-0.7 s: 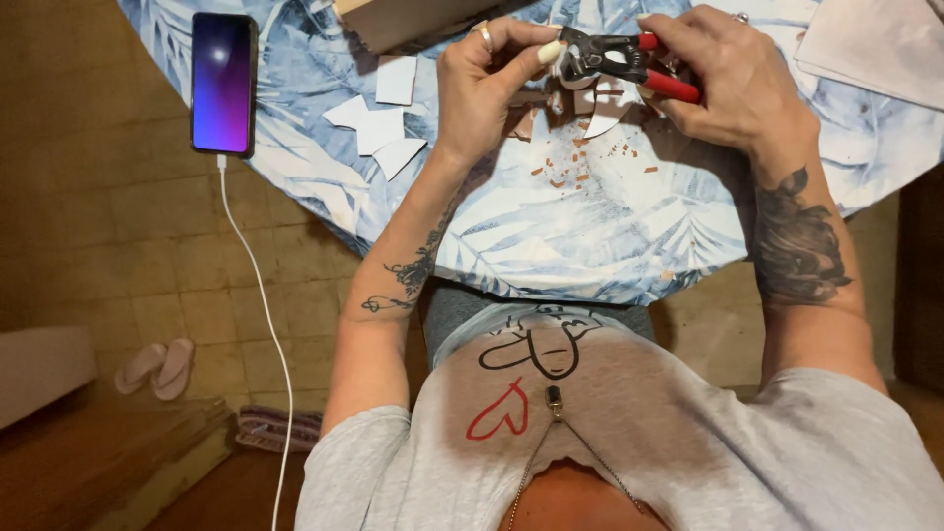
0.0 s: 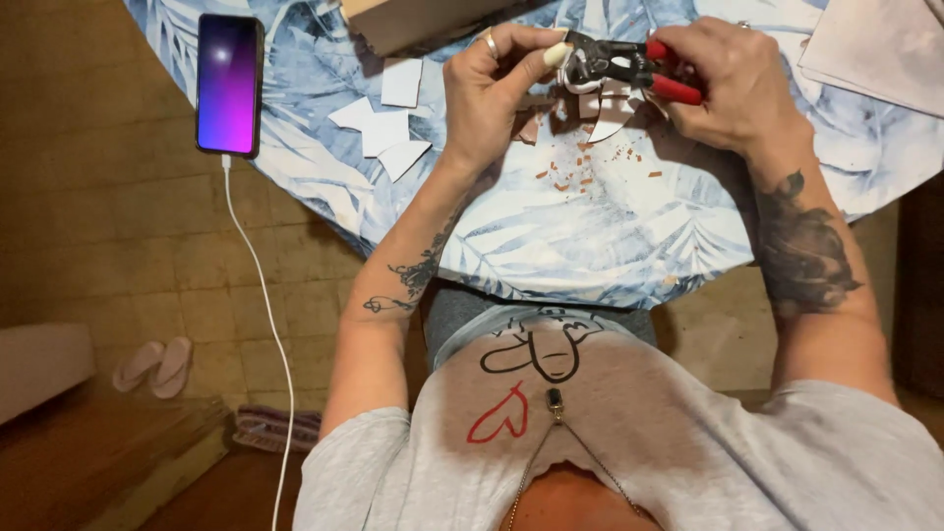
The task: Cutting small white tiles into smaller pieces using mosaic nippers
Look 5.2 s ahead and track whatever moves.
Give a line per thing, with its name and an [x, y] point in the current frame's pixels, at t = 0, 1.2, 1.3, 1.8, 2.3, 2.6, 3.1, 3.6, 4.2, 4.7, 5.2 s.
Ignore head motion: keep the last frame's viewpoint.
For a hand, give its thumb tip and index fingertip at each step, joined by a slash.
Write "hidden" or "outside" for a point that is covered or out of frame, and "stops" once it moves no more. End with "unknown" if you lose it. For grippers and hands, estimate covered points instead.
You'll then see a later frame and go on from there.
red-handled mosaic nippers: [622, 66] [624, 68] [624, 68] [627, 67] [653, 37] [650, 37] [649, 43] [619, 102] [626, 117] stops
small white square tile piece: [568, 50] [575, 52] [575, 52] [567, 46] [539, 21] [539, 20] [539, 33] [550, 59] outside outside outside
left hand: [557, 49]/[557, 37] [563, 51]/[565, 41] [563, 51]/[565, 42] [552, 48]/[557, 32] [516, 20]/outside [534, 32]/[537, 2] [547, 50]/[533, 10] [546, 57]/[556, 22] [340, 12]/outside [409, 41]/outside [392, 30]/outside
right hand: [673, 92]/[660, 51] [663, 102]/[650, 26] [662, 102]/[650, 32] [670, 94]/[653, 47] [677, 77]/[663, 8] [678, 82]/[659, 9] [672, 82]/[663, 10] [608, 152]/[618, 27] outside outside outside

